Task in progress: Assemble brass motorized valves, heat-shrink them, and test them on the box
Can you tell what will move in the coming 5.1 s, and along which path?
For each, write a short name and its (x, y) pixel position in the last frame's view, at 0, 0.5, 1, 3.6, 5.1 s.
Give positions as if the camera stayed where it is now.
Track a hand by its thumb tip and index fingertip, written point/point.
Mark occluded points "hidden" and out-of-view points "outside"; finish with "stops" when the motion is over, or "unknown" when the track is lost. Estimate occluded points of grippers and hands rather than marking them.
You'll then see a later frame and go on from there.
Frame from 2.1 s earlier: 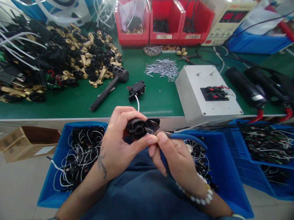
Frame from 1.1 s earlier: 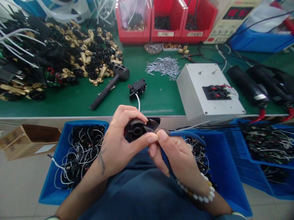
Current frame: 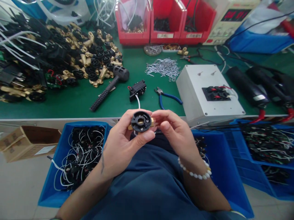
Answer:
brass valve body with black collar: (142, 123) (149, 122) (149, 127) (149, 129) (173, 142)
black valve motor with white cable: (137, 90) (137, 90) (137, 90) hidden (167, 113)
left hand: (157, 129)/(150, 116) (149, 125)/(152, 108) (134, 104)/(141, 110) unknown
right hand: (156, 122)/(147, 118) (145, 136)/(146, 118) (143, 139)/(146, 123) (154, 133)/(148, 122) unknown

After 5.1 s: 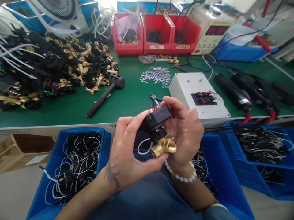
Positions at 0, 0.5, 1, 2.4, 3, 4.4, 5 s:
brass valve body with black collar: (163, 144) (153, 135) (141, 118) (142, 131) (138, 130) (139, 115) (141, 116)
black valve motor with white cable: (156, 118) (146, 114) (135, 107) (133, 111) (129, 115) (133, 105) (135, 106)
black rubber mallet: (111, 89) (111, 89) (111, 89) (111, 89) (111, 89) (180, 51) (168, 72)
small metal cotter pin: hidden hidden hidden (131, 114) (127, 120) (137, 107) (138, 109)
left hand: (162, 149)/(154, 111) (155, 140)/(141, 111) (142, 122)/(130, 103) (146, 134)/(129, 103) (140, 133)/(128, 109) (142, 119)/(130, 99) (143, 120)/(132, 100)

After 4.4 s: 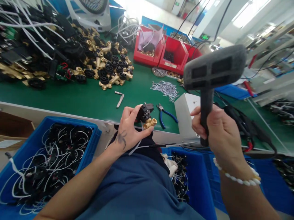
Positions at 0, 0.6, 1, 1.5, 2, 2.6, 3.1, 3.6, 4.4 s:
black rubber mallet: (210, 82) (193, 94) (169, 110) (197, 99) (187, 102) (217, 85) (162, 95) (153, 96) (175, 106)
left hand: (151, 126)/(144, 106) (151, 128)/(146, 106) (151, 128)/(146, 107) (151, 128)/(147, 107) (151, 127)/(146, 106) (150, 126)/(146, 105) (152, 127)/(148, 106) (152, 128)/(150, 108) (150, 126)/(145, 115)
right hand: (207, 109)/(191, 115) (200, 111)/(194, 128) (192, 112)/(194, 131) (193, 112)/(193, 132) (190, 113)/(192, 133) (196, 106)/(194, 128) (156, 116)/(158, 115) (152, 116)/(157, 117) (187, 113)/(185, 130)

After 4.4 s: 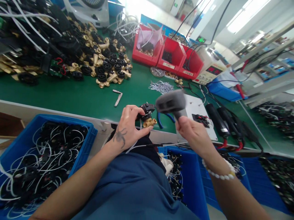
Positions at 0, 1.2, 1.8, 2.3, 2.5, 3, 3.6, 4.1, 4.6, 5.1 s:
black rubber mallet: (174, 106) (165, 111) (173, 107) (172, 111) (183, 108) (165, 115) (200, 107) (164, 114) (183, 105) (163, 100)
right hand: (186, 113)/(182, 130) (175, 117)/(182, 132) (183, 115)/(185, 130) (178, 118)/(185, 132) (185, 117)/(186, 132) (171, 121)/(181, 134) (188, 115)/(187, 133) (174, 119)/(183, 136) (179, 114)/(184, 132) (158, 115)/(159, 104)

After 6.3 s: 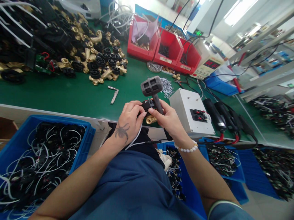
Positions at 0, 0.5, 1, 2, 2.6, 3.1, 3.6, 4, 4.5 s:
black rubber mallet: (154, 95) (186, 85) (214, 96) (203, 94) (162, 113) (197, 92) (161, 113) (185, 102) (197, 98)
left hand: (144, 112)/(143, 115) (151, 122)/(145, 117) stops
right hand: (147, 108)/(148, 103) (181, 101)/(172, 105) (199, 110)/(189, 124) (199, 99)/(187, 124) (175, 110)/(180, 131) (196, 94)/(186, 122) (176, 103)/(180, 129) (187, 113)/(176, 120) (193, 100)/(184, 121)

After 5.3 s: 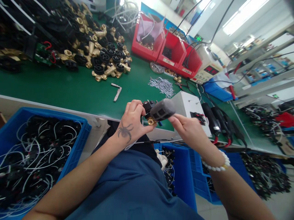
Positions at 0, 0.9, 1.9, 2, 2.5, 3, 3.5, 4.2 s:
black rubber mallet: (165, 112) (187, 100) (166, 108) (181, 101) (190, 99) (188, 100) (174, 107) (164, 112)
right hand: (177, 113)/(181, 127) (187, 101)/(185, 122) (169, 111)/(180, 125) (180, 104)/(185, 123) (193, 102)/(193, 123) (187, 103)/(190, 124) (177, 106)/(184, 126) (170, 113)/(180, 128)

